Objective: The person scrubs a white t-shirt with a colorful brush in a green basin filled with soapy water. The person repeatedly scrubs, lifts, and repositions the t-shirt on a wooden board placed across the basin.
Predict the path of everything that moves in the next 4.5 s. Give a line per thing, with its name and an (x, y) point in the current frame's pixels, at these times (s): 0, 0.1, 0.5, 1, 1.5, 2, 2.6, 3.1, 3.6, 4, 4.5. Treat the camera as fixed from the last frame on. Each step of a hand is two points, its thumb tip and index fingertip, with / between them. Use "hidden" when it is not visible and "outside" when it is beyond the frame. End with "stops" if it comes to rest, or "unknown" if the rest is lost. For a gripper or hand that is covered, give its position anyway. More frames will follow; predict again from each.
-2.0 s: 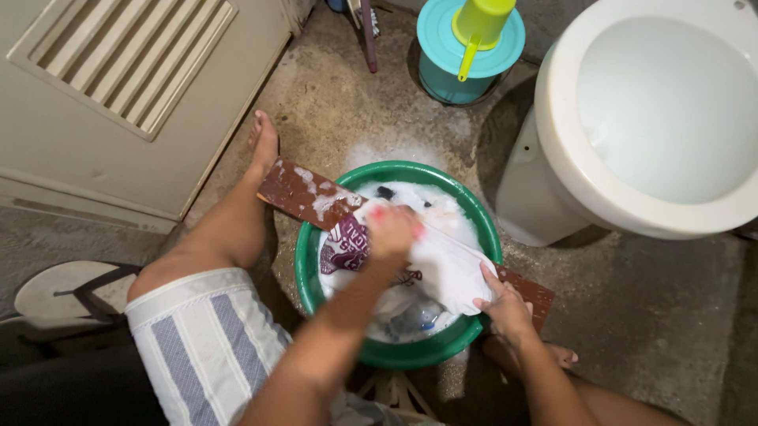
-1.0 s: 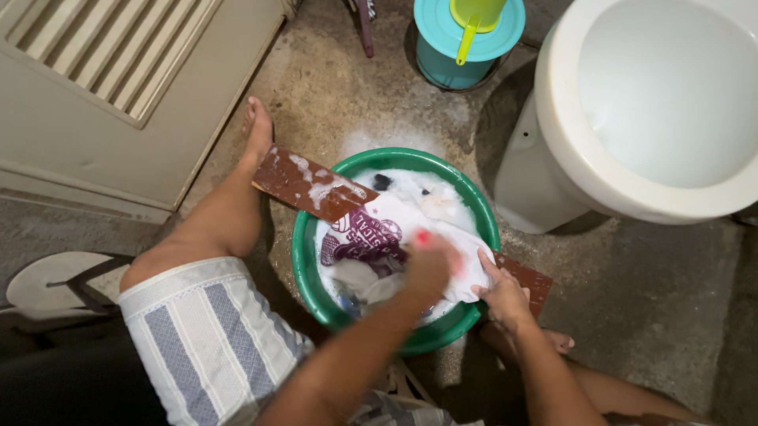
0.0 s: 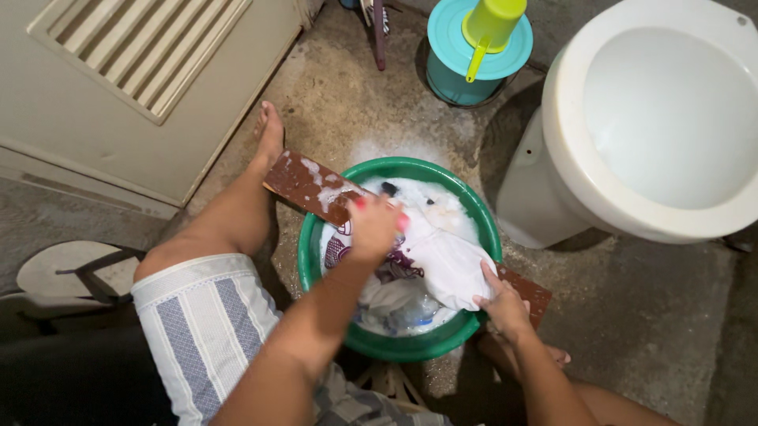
white t-shirt with purple print: (420, 258) (416, 254) (411, 249) (413, 250) (393, 233) (474, 300) (509, 294) (402, 255) (384, 239) (410, 249) (415, 251)
red, yellow and blue scrub brush: (381, 213) (370, 209) (425, 313) (411, 304) (499, 280) (475, 241) (321, 222) (306, 182) (459, 253) (352, 199) (357, 208)
left hand: (391, 220)/(396, 205) (382, 222)/(387, 202) (422, 330)/(421, 315) (404, 330)/(409, 311) (519, 299)/(522, 282) (490, 246)/(527, 222) (311, 213)/(355, 190) (320, 164)/(322, 143) (467, 265)/(467, 250) (369, 202)/(368, 188) (371, 220)/(373, 206)
right hand: (474, 301)/(484, 261) (473, 300)/(483, 260) (474, 297)/(486, 259) (479, 256)/(471, 257) (492, 257)/(484, 245) (550, 245)/(528, 230) (722, 283)/(692, 276) (498, 263)/(486, 263) (482, 268)/(484, 257) (466, 287)/(468, 263) (463, 292)/(470, 265)

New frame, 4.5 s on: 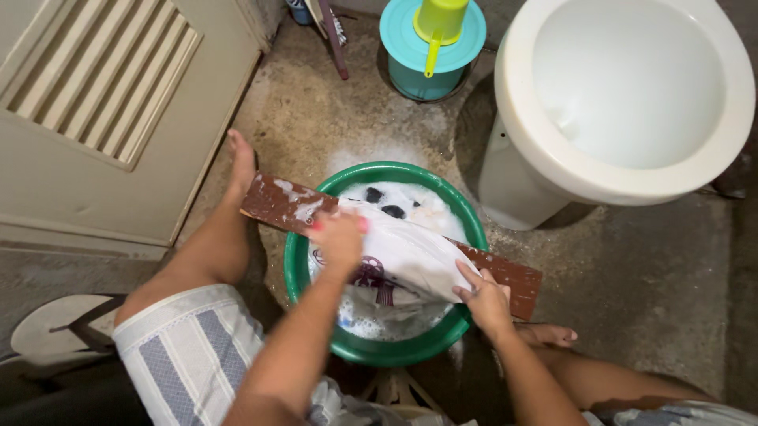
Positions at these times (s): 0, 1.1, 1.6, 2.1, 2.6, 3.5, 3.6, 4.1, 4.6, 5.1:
white t-shirt with purple print: (403, 258) (376, 246) (376, 246) (402, 258) (406, 262) (402, 264) (420, 270) (411, 280) (401, 290) (432, 291)
red, yellow and blue scrub brush: (340, 225) (444, 247) (437, 231) (357, 198) (373, 219) (340, 228) (379, 238) (343, 234) (390, 237) (345, 235)
left hand: (355, 234)/(355, 221) (454, 254)/(454, 246) (443, 243)/(444, 222) (373, 213)/(365, 189) (374, 223)/(374, 208) (348, 228)/(342, 212) (391, 243)/(389, 230) (350, 252)/(342, 216) (389, 225)/(412, 216) (343, 217)/(375, 211)
right hand: (455, 291)/(459, 263) (460, 287)/(478, 264) (458, 286)/(477, 266) (457, 289)/(478, 267) (457, 292)/(479, 270) (455, 292)/(477, 269) (456, 293)/(478, 271) (462, 265)/(462, 267) (446, 226)/(446, 230) (550, 226)/(547, 241)

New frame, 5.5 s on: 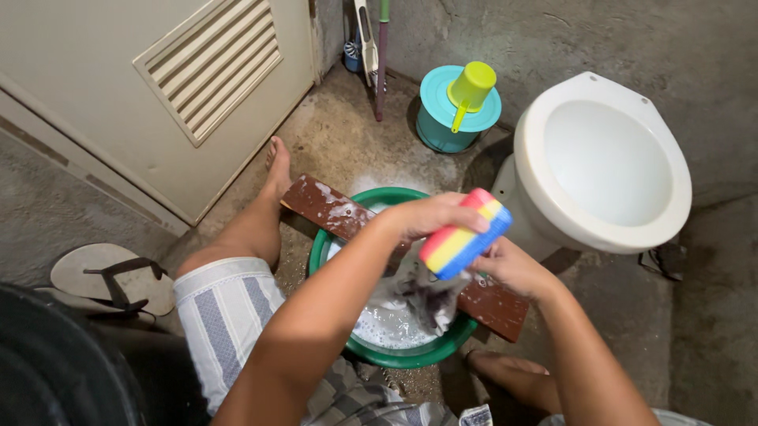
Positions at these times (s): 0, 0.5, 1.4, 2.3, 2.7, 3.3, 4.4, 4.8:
white t-shirt with purple print: (429, 290) (504, 256) (422, 255) (382, 251) (411, 264) (403, 263) (410, 262) (390, 250)
red, yellow and blue scrub brush: (465, 234) (437, 234) (307, 162) (430, 257) (406, 234) (378, 212) (389, 221) (432, 251)
left hand: (482, 226)/(492, 229) (441, 218)/(462, 223) (301, 136)/(333, 144) (440, 264)/(440, 257) (404, 234)/(407, 222) (385, 215)/(387, 201) (386, 225)/(388, 210) (435, 260)/(436, 246)
right hand: (463, 258)/(457, 246) (594, 193)/(573, 199) (538, 282)/(516, 275) (465, 282)/(463, 275) (458, 285)/(462, 274) (457, 285)/(465, 276) (462, 284)/(469, 280) (464, 285)/(470, 280)

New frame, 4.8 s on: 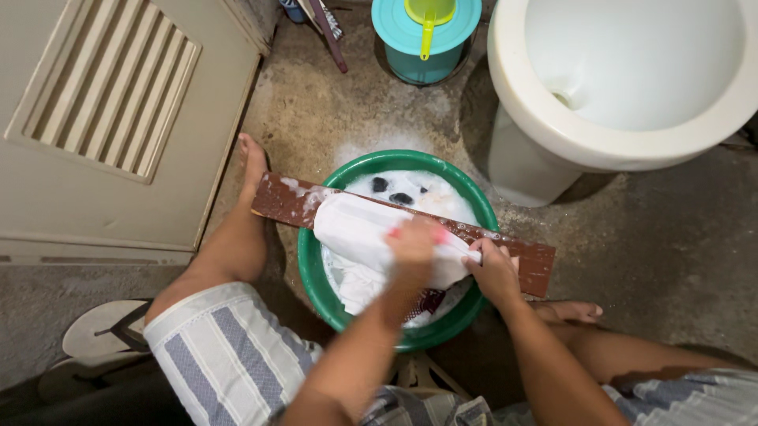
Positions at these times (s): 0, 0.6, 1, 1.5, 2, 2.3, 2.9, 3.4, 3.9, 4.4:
white t-shirt with purple print: (373, 246) (402, 254) (401, 256) (379, 248) (379, 248) (409, 254) (379, 245) (375, 246) (400, 254) (401, 257)
red, yellow and blue scrub brush: (418, 234) (374, 234) (359, 239) (435, 248) (437, 237) (387, 215) (423, 224) (426, 229) (326, 200) (346, 230)
left hand: (425, 243)/(421, 227) (382, 234)/(389, 220) (362, 249)/(364, 232) (448, 252)/(449, 245) (447, 239)/(446, 232) (389, 215)/(391, 206) (423, 221)/(423, 212) (433, 227)/(433, 221) (329, 201)/(323, 190) (352, 229)/(351, 222)
right hand: (466, 261)/(473, 252) (466, 262)/(474, 252) (469, 262)/(476, 252) (474, 259)/(478, 248) (486, 253)/(483, 242) (485, 254)/(485, 239) (486, 254)/(485, 242) (470, 261)/(479, 255) stops

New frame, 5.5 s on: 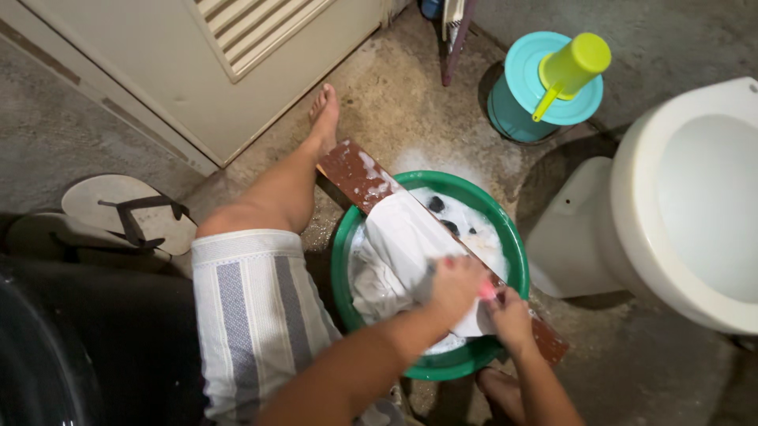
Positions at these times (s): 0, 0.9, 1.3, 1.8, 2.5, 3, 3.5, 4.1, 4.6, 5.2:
white t-shirt with purple print: (409, 251) (424, 269) (401, 247) (403, 250) (431, 281) (403, 248) (404, 250) (405, 250) (426, 269) (449, 306)
red, yellow and blue scrub brush: (468, 282) (397, 191) (447, 237) (454, 252) (426, 236) (444, 268) (449, 274) (460, 258) (374, 192) (481, 241)
left hand: (471, 282)/(476, 272) (402, 196)/(405, 182) (452, 242)/(455, 231) (462, 265)/(465, 246) (427, 240)/(427, 228) (443, 271)/(448, 256) (451, 276)/(452, 267) (459, 260)/(460, 243) (375, 197)/(370, 181) (482, 238)/(497, 245)
right hand: (489, 301)/(494, 293) (463, 270)/(466, 275) (460, 273)/(461, 272) (463, 273)/(460, 272) (465, 276)/(463, 275) (471, 276)/(467, 275) (471, 275)/(468, 277) (471, 278)/(469, 279) (476, 278)/(475, 282) (524, 280)/(512, 274)

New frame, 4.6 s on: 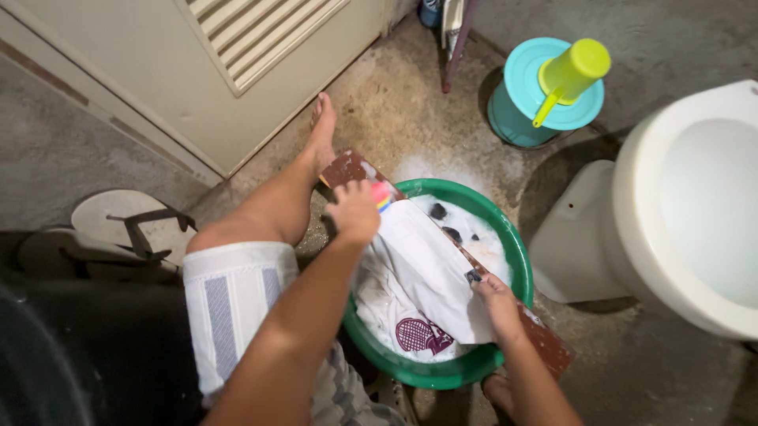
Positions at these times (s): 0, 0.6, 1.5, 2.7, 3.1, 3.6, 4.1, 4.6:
white t-shirt with purple print: (424, 275) (443, 317) (546, 355) (441, 289) (443, 281) (448, 273) (451, 280) (439, 258)
red, yellow and blue scrub brush: (370, 198) (475, 250) (518, 277) (392, 167) (459, 211) (413, 195) (469, 234) (510, 287)
left hand: (370, 203)/(365, 186) (474, 248)/(491, 254) (511, 273)/(536, 279) (395, 158)/(365, 115) (472, 218)/(469, 209) (431, 209)/(431, 198) (485, 235)/(477, 232) (523, 307)/(523, 295)
right hand: (475, 283)/(474, 287) (520, 289)/(507, 283) (721, 342)/(669, 324) (537, 329)/(523, 320) (513, 300)/(512, 310) (519, 306)/(513, 313) (521, 310)/(515, 316) (530, 311)/(521, 317)

